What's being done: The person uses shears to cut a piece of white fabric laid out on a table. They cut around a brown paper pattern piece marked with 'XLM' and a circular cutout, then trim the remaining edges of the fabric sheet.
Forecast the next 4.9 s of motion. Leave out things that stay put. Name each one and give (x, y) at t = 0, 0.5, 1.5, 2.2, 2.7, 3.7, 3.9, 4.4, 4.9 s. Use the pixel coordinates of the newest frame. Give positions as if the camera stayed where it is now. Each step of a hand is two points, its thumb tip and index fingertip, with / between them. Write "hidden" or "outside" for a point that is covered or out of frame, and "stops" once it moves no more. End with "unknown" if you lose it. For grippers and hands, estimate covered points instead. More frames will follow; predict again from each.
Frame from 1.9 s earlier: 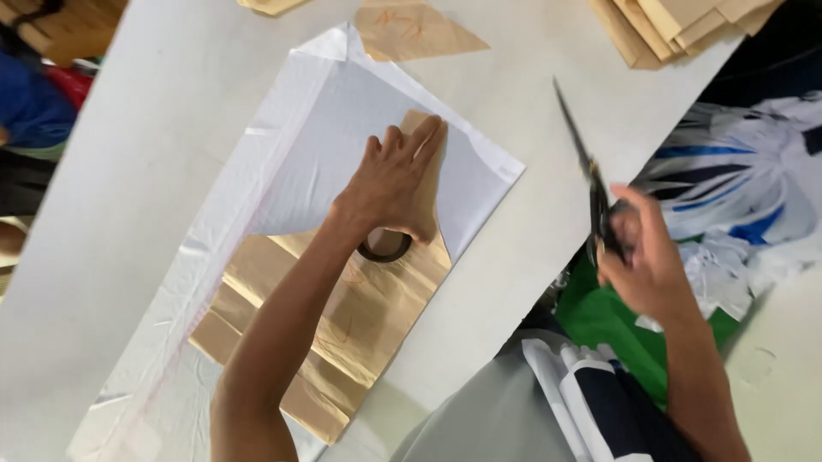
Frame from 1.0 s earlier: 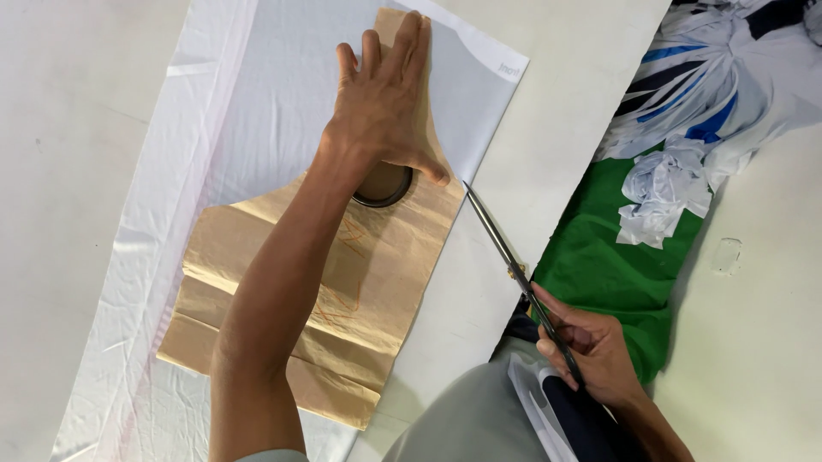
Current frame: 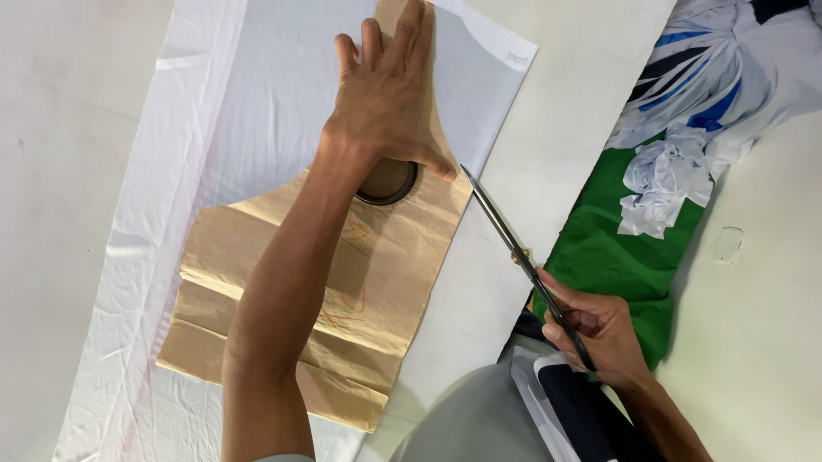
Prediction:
black tailor's shears: (525, 263) (521, 258) (504, 238) (491, 228) (482, 218) (476, 202) (472, 192) (468, 189) (459, 177)
left hand: (451, 184)/(424, 12) (449, 185)/(423, 12) (456, 188)/(423, 7) (455, 187)/(423, 15) (456, 187)/(422, 12) (460, 188)/(426, 9) (460, 189)/(426, 9) (442, 171)/(428, 8) (362, 65)/(425, 17)
right hand: (543, 325)/(538, 271) (538, 321)/(533, 266) (517, 302)/(519, 247) (500, 292)/(506, 239) (487, 282)/(497, 228) (479, 271)/(491, 217) (478, 260)/(488, 206) (472, 258)/(483, 204) (453, 244)/(471, 194)

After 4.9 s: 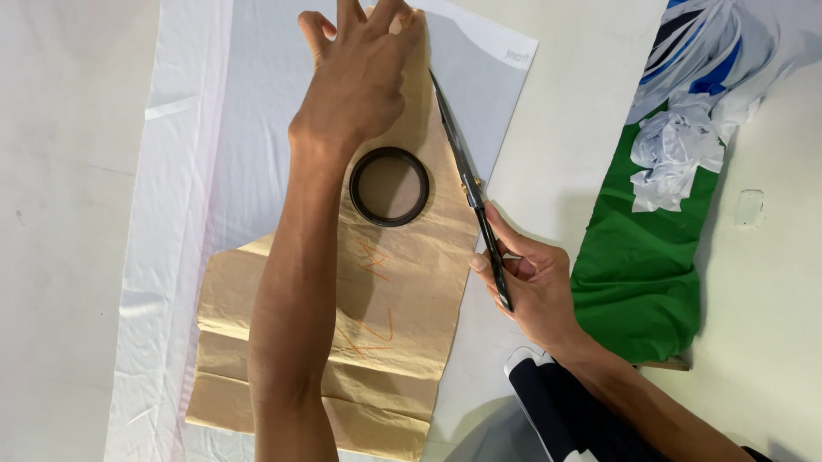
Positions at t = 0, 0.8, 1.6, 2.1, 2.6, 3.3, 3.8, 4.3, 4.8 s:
black tailor's shears: (471, 190) (464, 177) (454, 164) (450, 152) (446, 144) (450, 139) (452, 126) (455, 120) (465, 110)
left hand: (354, 88)/(413, 29) (355, 91)/(408, 42) (362, 83)/(414, 39) (370, 87)/(412, 24) (367, 89)/(410, 39) (370, 89)/(413, 24) (364, 89)/(413, 23) (361, 92)/(415, 22) (387, 89)/(412, 30)
right hand: (475, 261)/(486, 205) (462, 247)/(474, 190) (449, 232)/(463, 176) (442, 220)/(457, 165) (441, 208)/(455, 158) (446, 205)/(457, 156) (451, 189)/(460, 140) (453, 184)/(464, 133) (459, 174)/(475, 124)

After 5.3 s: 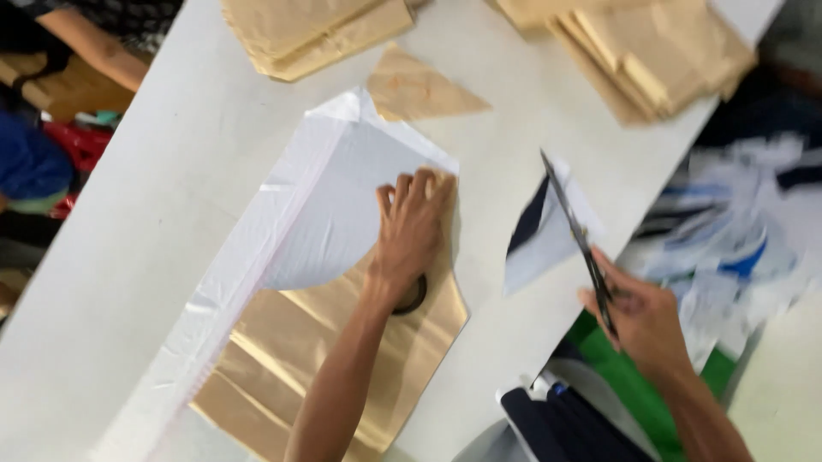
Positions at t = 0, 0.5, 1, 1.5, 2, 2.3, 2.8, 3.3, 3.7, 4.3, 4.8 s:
black tailor's shears: (581, 239) (565, 224) (549, 215) (547, 217) (542, 212) (540, 208) (547, 205) (544, 204) (539, 202) (528, 198) (527, 196)
left hand: (418, 221)/(447, 182) (453, 187)/(434, 178) (445, 186)/(434, 175) (444, 183)/(433, 176) (449, 183)/(434, 175) (450, 182)/(433, 174) (449, 182)/(434, 184) (443, 184)/(434, 178) (444, 181)/(430, 174) (446, 184)/(433, 181) (447, 183)/(425, 187)
right hand: (581, 297)/(590, 251) (619, 262)/(578, 226) (606, 245)/(568, 214) (598, 255)/(566, 216) (592, 253)/(560, 211) (589, 250)/(556, 209) (606, 245)/(564, 203) (600, 239)/(559, 199) (595, 243)/(555, 200) (589, 239)/(546, 194) (590, 236)/(543, 193)

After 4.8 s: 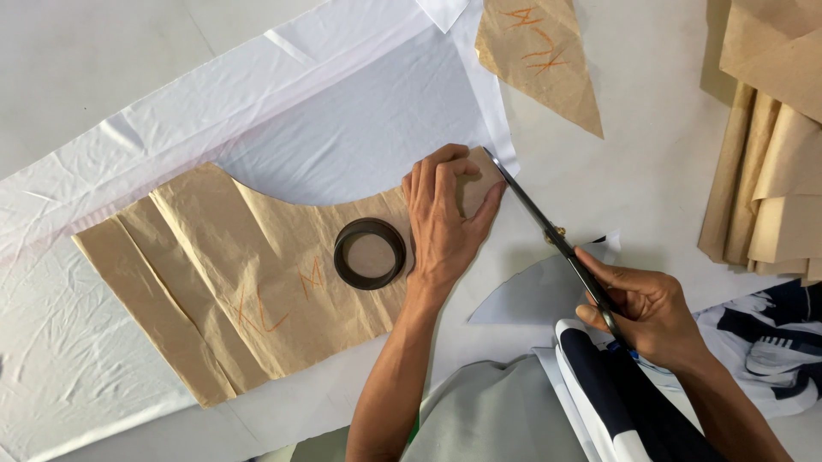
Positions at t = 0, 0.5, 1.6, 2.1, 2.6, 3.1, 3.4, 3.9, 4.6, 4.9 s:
black tailor's shears: (559, 240) (558, 237) (548, 224) (557, 219) (615, 159) (613, 119) (604, 91) (604, 72) (594, 86) (597, 80)
left hand: (499, 183)/(474, 174) (498, 180)/(483, 152) (502, 181)/(488, 180) (498, 183)/(491, 178) (554, 232)/(499, 181) (554, 228)/(498, 186) (560, 229)/(499, 189) (561, 227)/(499, 183) stops
right hand: (585, 320)/(578, 251) (580, 312)/(575, 249) (575, 300)/(570, 234) (591, 290)/(578, 227) (689, 204)/(642, 157) (705, 137)/(630, 111) (707, 89)/(630, 77) (716, 66)/(629, 51) (704, 80)/(621, 66) (706, 73)/(622, 61)

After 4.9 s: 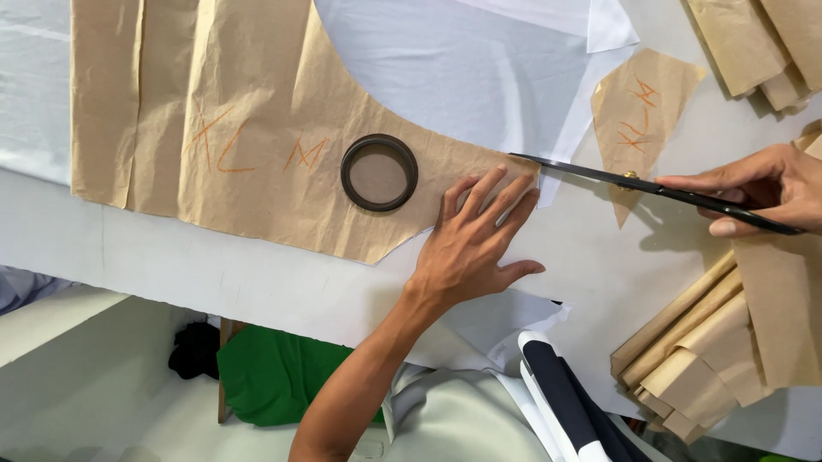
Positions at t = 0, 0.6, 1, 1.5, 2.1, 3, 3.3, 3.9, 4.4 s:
black tailor's shears: (637, 184) (616, 183) (596, 180) (575, 178) (564, 177) (551, 176) (544, 177) (533, 177) (518, 175)
left hand: (544, 267)/(533, 195) (543, 267)/(533, 196) (542, 267)/(531, 196) (542, 268)/(534, 196) (542, 268)/(532, 195) (361, 122)/(367, 109) (373, 121)/(336, 53) (375, 121)/(317, 31) (378, 124)/(316, 29)
right hand: (710, 234)/(664, 183) (687, 237)/(644, 184) (662, 237)/(618, 178) (633, 236)/(595, 180) (620, 229)/(580, 177) (606, 233)/(567, 178) (597, 233)/(563, 179) (582, 234)/(553, 181) (567, 236)/(537, 176)

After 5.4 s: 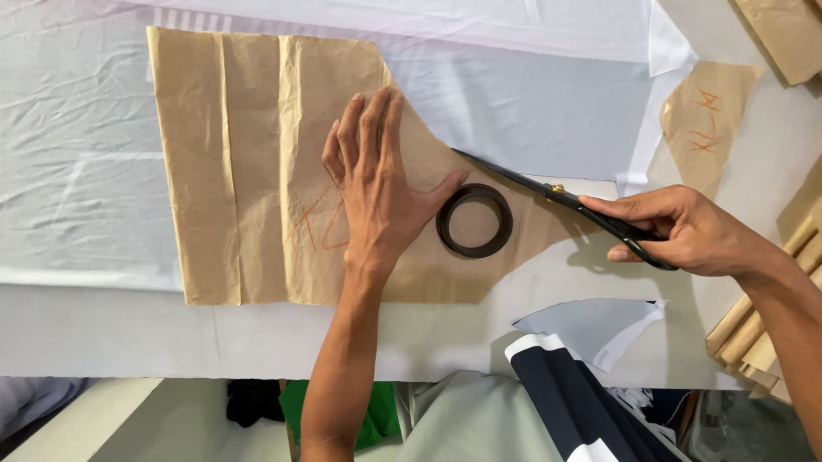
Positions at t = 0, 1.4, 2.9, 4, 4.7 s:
black tailor's shears: (563, 198) (525, 196) (500, 192) (481, 193) (476, 190)
left hand: (462, 169)/(399, 97) (422, 141)/(400, 92) (401, 112)/(386, 77) (386, 97)/(380, 68) (385, 97)/(381, 67)
right hand: (613, 259)/(584, 200) (551, 272)/(540, 202) (515, 278)/(515, 199) (479, 281)/(492, 206) (471, 277)/(486, 201)

